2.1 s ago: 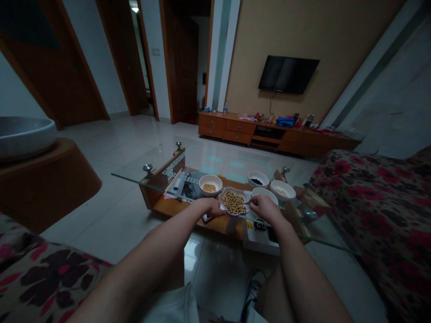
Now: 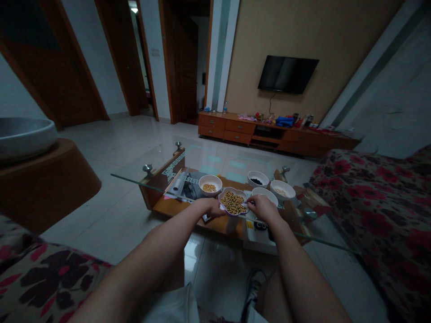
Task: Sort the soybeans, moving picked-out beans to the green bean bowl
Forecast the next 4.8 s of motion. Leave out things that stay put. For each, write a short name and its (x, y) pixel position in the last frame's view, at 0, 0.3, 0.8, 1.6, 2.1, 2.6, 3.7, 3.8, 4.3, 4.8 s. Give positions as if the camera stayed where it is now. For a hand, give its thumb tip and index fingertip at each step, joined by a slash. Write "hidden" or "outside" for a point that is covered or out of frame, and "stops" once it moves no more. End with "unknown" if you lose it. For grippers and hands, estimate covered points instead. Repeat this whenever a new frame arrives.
small purple plastic spoon: (246, 205) (247, 204) (246, 204) (247, 204) (246, 203) (232, 191) (245, 206) (245, 207) (239, 207) (239, 207)
right hand: (249, 204)/(248, 203) (249, 204)/(247, 204) (250, 205)/(248, 205) (250, 205)/(249, 205) (249, 204)/(248, 204) (231, 190)/(229, 188) (249, 206)/(248, 207) (248, 207)/(247, 208) (240, 208)/(239, 208) (241, 208)/(239, 207)

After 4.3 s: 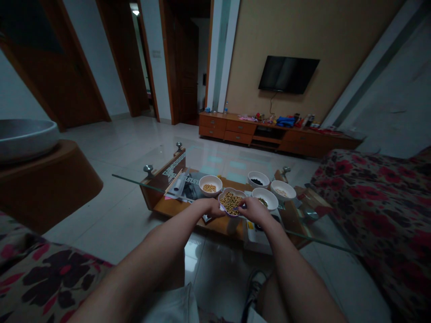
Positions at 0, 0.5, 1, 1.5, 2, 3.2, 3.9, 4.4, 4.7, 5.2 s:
small purple plastic spoon: (239, 207) (239, 207) (239, 207) (240, 205) (237, 199) (238, 203) stops
right hand: (240, 208)/(239, 208) (240, 208)/(240, 208) (241, 208)/(239, 208) (240, 206)/(239, 206) (238, 200)/(236, 198) (238, 203)/(237, 202) stops

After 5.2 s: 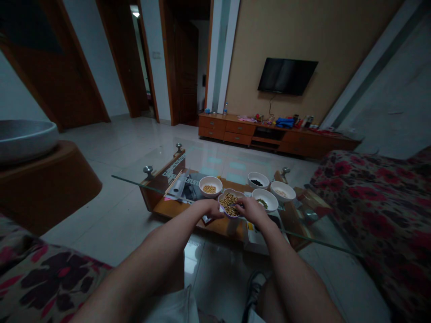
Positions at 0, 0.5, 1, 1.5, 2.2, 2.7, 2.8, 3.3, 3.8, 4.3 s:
small purple plastic spoon: (235, 205) (235, 205) (235, 205) (235, 205) (236, 198) (220, 189) (219, 189) (246, 193) (271, 194) (242, 203)
right hand: (237, 206)/(236, 205) (236, 206)/(235, 206) (236, 206)/(236, 208) (237, 205)/(235, 205) (236, 200)/(234, 198) (223, 192)/(222, 190) (222, 191)/(221, 189) (248, 193)/(247, 191) (272, 196)/(271, 193) (244, 204)/(242, 203)

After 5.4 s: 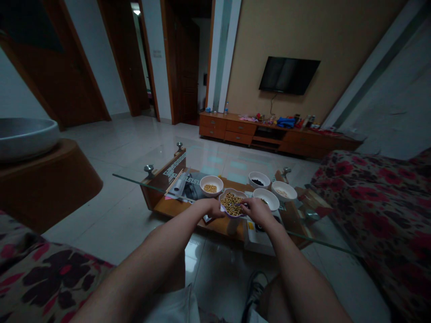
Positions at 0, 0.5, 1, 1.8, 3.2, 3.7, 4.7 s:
small purple plastic spoon: (241, 205) (242, 206) (242, 205) (233, 191) (245, 205) (245, 205) (246, 201)
right hand: (242, 205)/(240, 205) (243, 206)/(241, 205) (242, 206)/(241, 207) (233, 192)/(231, 190) (247, 204)/(246, 205) (247, 205)/(246, 206) (247, 202)/(245, 201)

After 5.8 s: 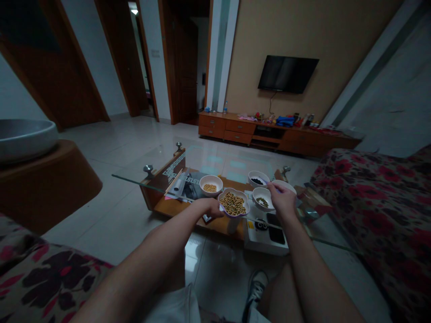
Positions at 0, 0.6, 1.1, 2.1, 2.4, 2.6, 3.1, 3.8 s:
small purple plastic spoon: (267, 184) (267, 190) (245, 206) stops
right hand: (268, 183)/(267, 185) (269, 192)/(269, 192) (246, 205)/(244, 206) stops

